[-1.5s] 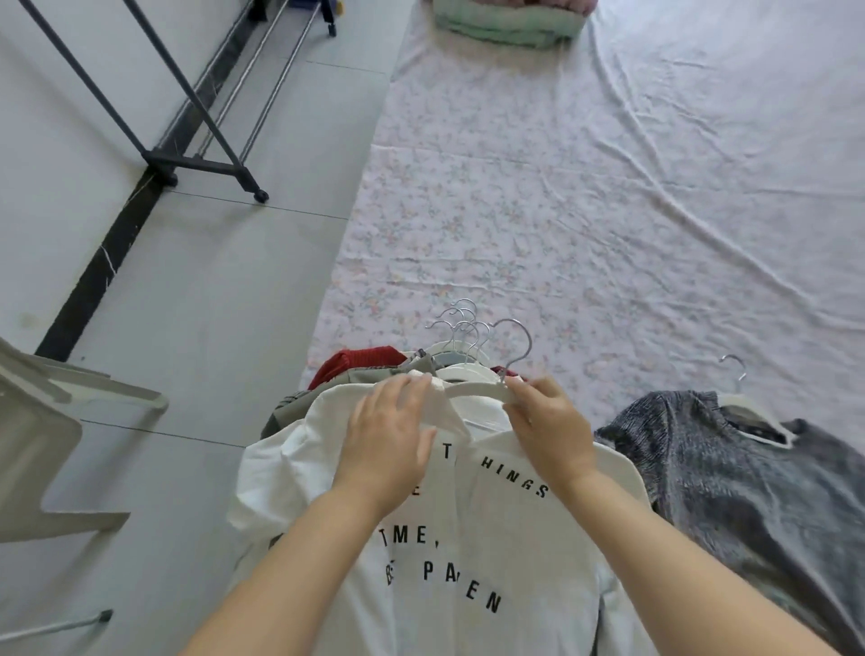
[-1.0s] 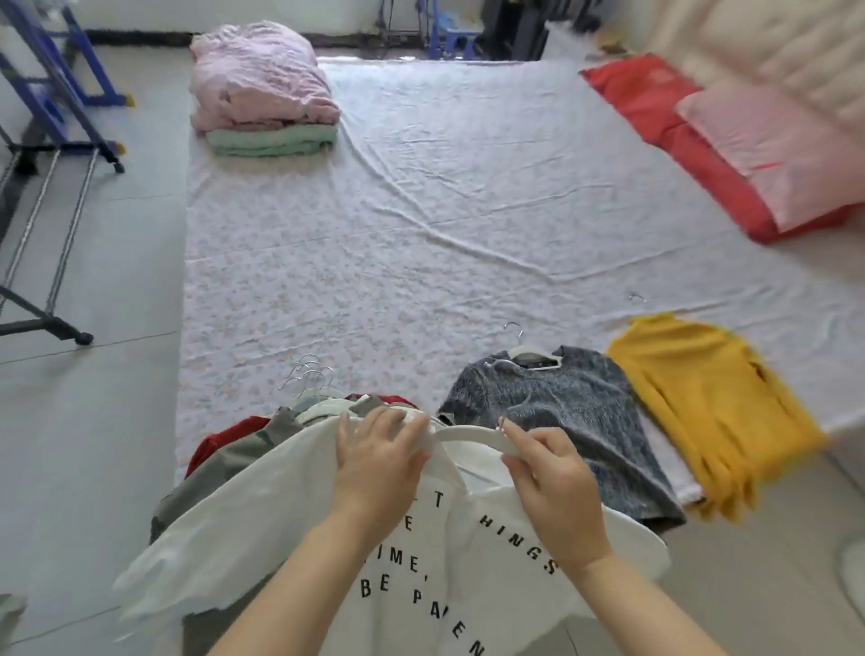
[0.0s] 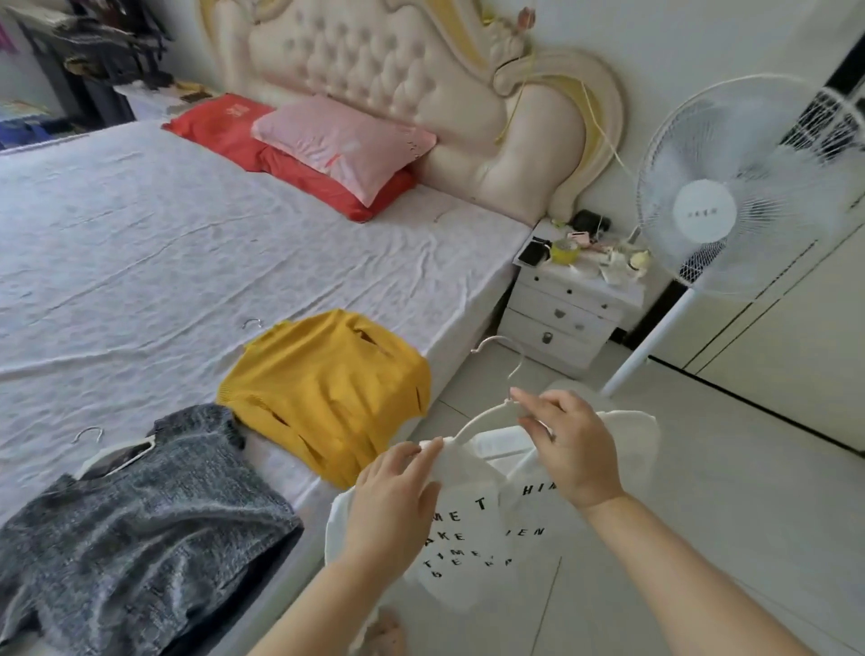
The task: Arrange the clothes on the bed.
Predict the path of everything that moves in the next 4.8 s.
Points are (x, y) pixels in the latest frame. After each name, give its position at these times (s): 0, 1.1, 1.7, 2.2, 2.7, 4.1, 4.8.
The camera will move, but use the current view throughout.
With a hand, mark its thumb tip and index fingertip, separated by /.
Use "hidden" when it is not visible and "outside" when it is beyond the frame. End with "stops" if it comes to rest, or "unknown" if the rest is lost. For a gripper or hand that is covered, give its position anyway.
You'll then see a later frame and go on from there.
white shirt with black lettering: (480, 548) (515, 300) (457, 266) (434, 274) (435, 297) stops
left hand: (434, 470)/(440, 423) (499, 247)/(492, 226) (425, 220)/(416, 205) (378, 236)/(367, 226) (385, 263)/(370, 260) (272, 574)/(231, 605) outside
right hand: (525, 423)/(517, 391) (528, 222)/(521, 207) (443, 193)/(436, 184) (391, 213)/(383, 208) (407, 258)/(400, 253) (280, 475)/(233, 478) outside

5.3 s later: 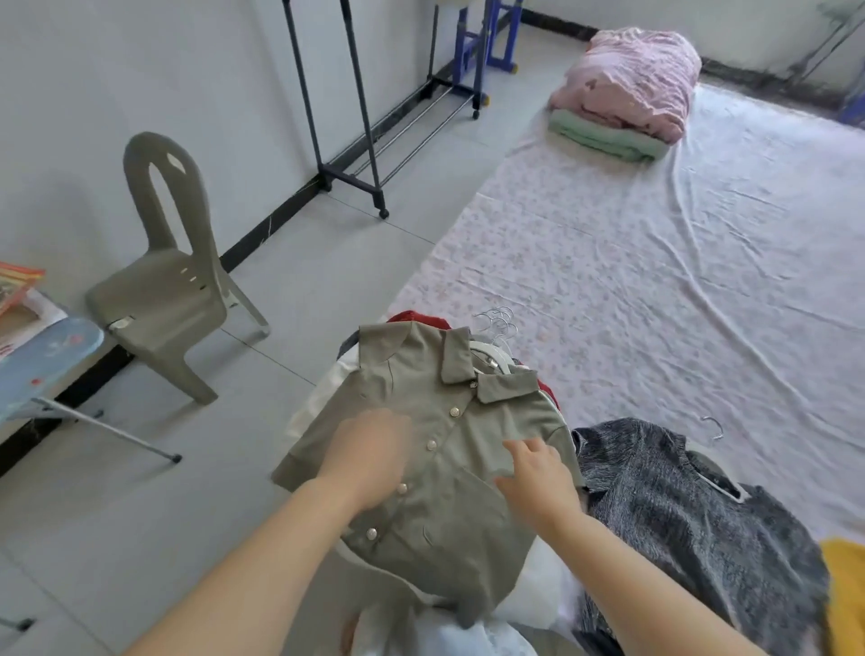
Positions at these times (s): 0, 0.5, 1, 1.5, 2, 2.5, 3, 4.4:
olive green buttoned shirt: (432, 467) (432, 467) (437, 462) (437, 440) (441, 496) outside outside (687, 562)
left hand: (408, 446)/(408, 406) (429, 362)/(433, 338) (437, 360)/(442, 340) (445, 327)/(454, 300) (455, 396)/(485, 374) outside outside (700, 461)/(695, 432)
right hand: (493, 469)/(504, 439) (501, 370)/(505, 355) (492, 350)/(499, 350) (496, 357)/(500, 349) (539, 454)/(561, 429) outside outside (772, 477)/(773, 459)

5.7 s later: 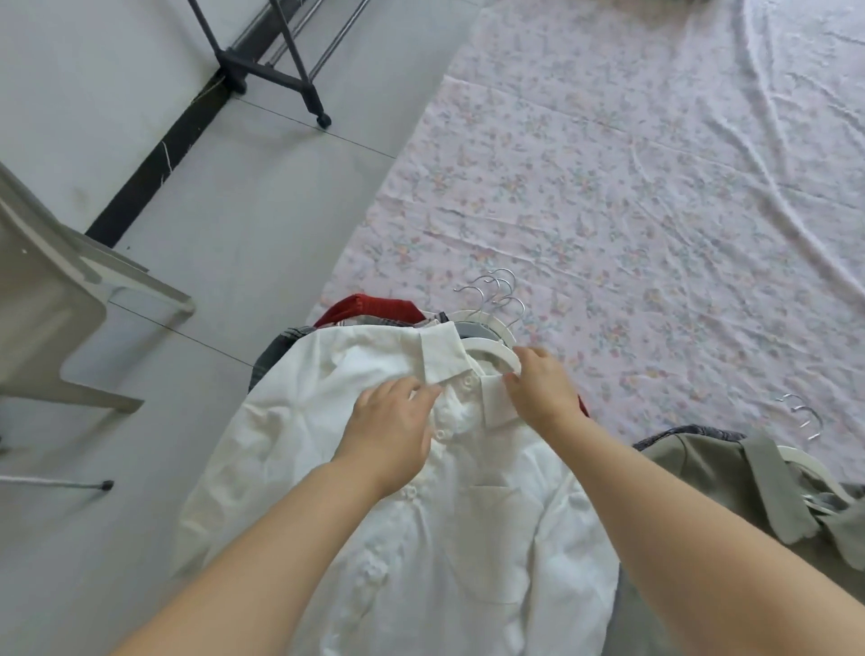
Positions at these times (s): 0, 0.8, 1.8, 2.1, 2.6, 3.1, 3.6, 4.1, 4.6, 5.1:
plain white collared shirt: (412, 507) (443, 526) outside outside outside outside outside outside outside outside
left hand: (434, 415)/(441, 371) (492, 424)/(509, 363) unknown
right hand: (510, 364)/(514, 346) (584, 480)/(593, 468) unknown

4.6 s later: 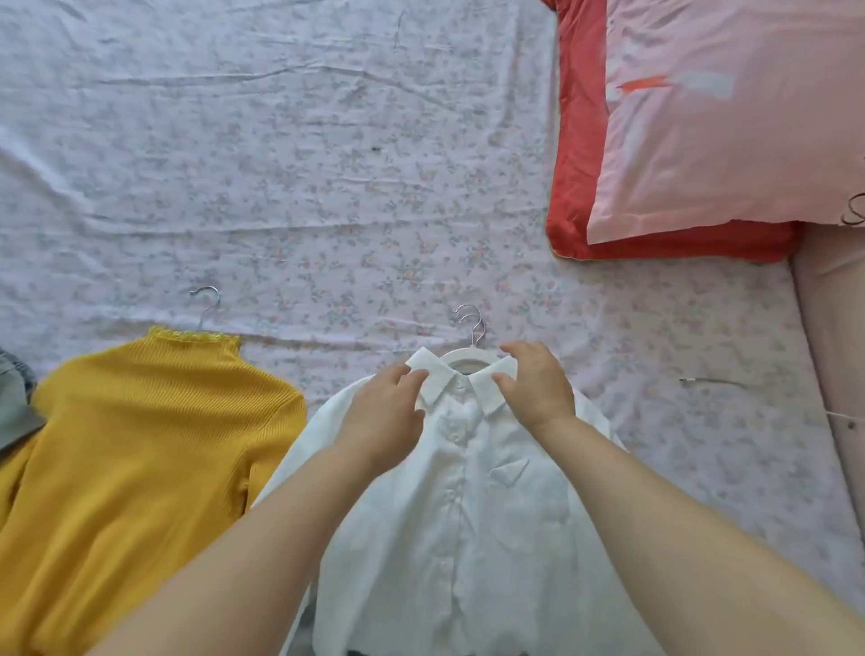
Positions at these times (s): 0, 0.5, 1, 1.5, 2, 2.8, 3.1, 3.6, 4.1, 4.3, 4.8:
plain white collared shirt: (459, 521) outside stops
left hand: (419, 403)/(421, 363) (371, 435)/(370, 386) outside outside outside outside outside outside outside outside outside
right hand: (497, 371)/(503, 344) (459, 438)/(463, 405) (186, 539)/(185, 478) outside outside outside outside outside outside outside outside

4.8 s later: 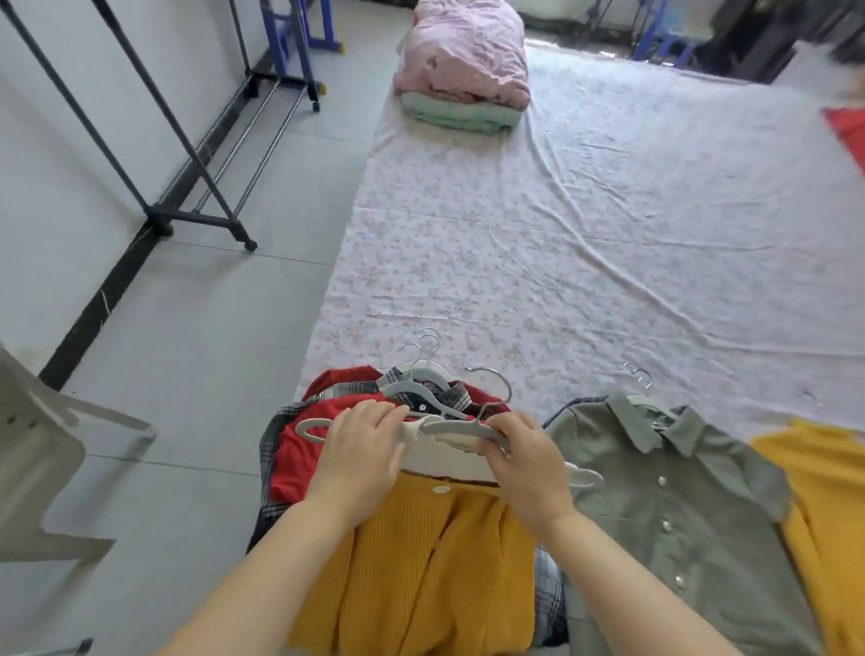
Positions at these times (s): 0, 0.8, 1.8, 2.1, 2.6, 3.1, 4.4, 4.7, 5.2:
yellow cardigan with white top: (432, 548) outside outside outside outside outside outside stops
left hand: (407, 432)/(411, 396) outside outside outside outside outside outside outside outside
right hand: (482, 434)/(483, 425) outside outside outside outside outside outside outside outside/(824, 655)

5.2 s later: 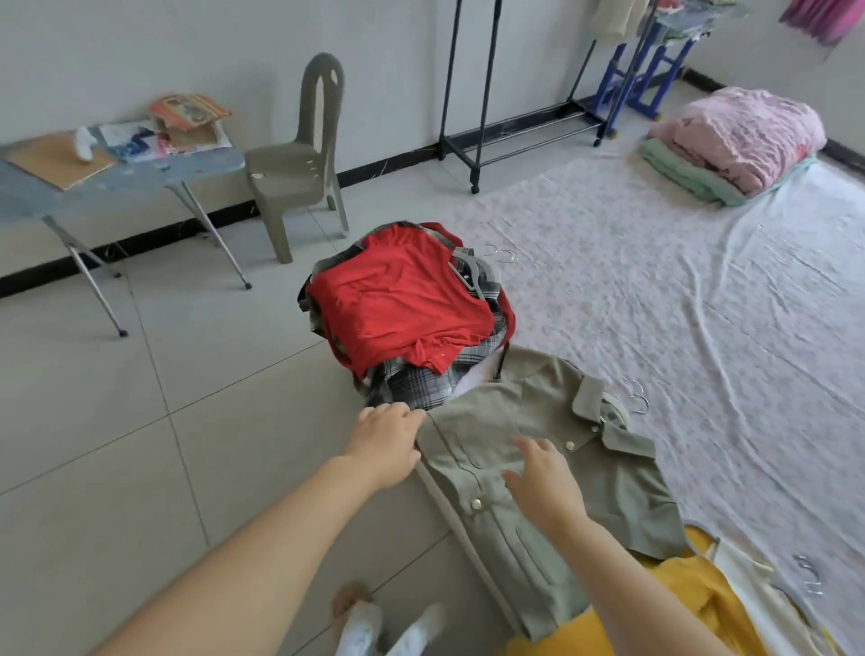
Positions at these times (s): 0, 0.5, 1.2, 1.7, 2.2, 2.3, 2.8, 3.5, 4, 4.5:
red T-shirt: (399, 298) (399, 298) (399, 298) (399, 298) (399, 298) (409, 294) (412, 260) (353, 222) (294, 316) outside
left hand: (424, 444)/(425, 405) (357, 329)/(363, 301) (403, 218)/(414, 205) (420, 217)/(432, 216) (432, 246)/(443, 243) (432, 247)/(443, 244) (434, 214)/(450, 211) (397, 203)/(414, 202) (368, 276)/(386, 280) (240, 578)/(271, 604)
right hand: (507, 465)/(515, 430) (423, 353)/(433, 330) (444, 253)/(460, 246) (442, 258)/(459, 260) (465, 269)/(482, 267) (465, 271)/(481, 268) (467, 242)/(469, 242) (410, 228)/(431, 219) (333, 355)/(352, 342) outside

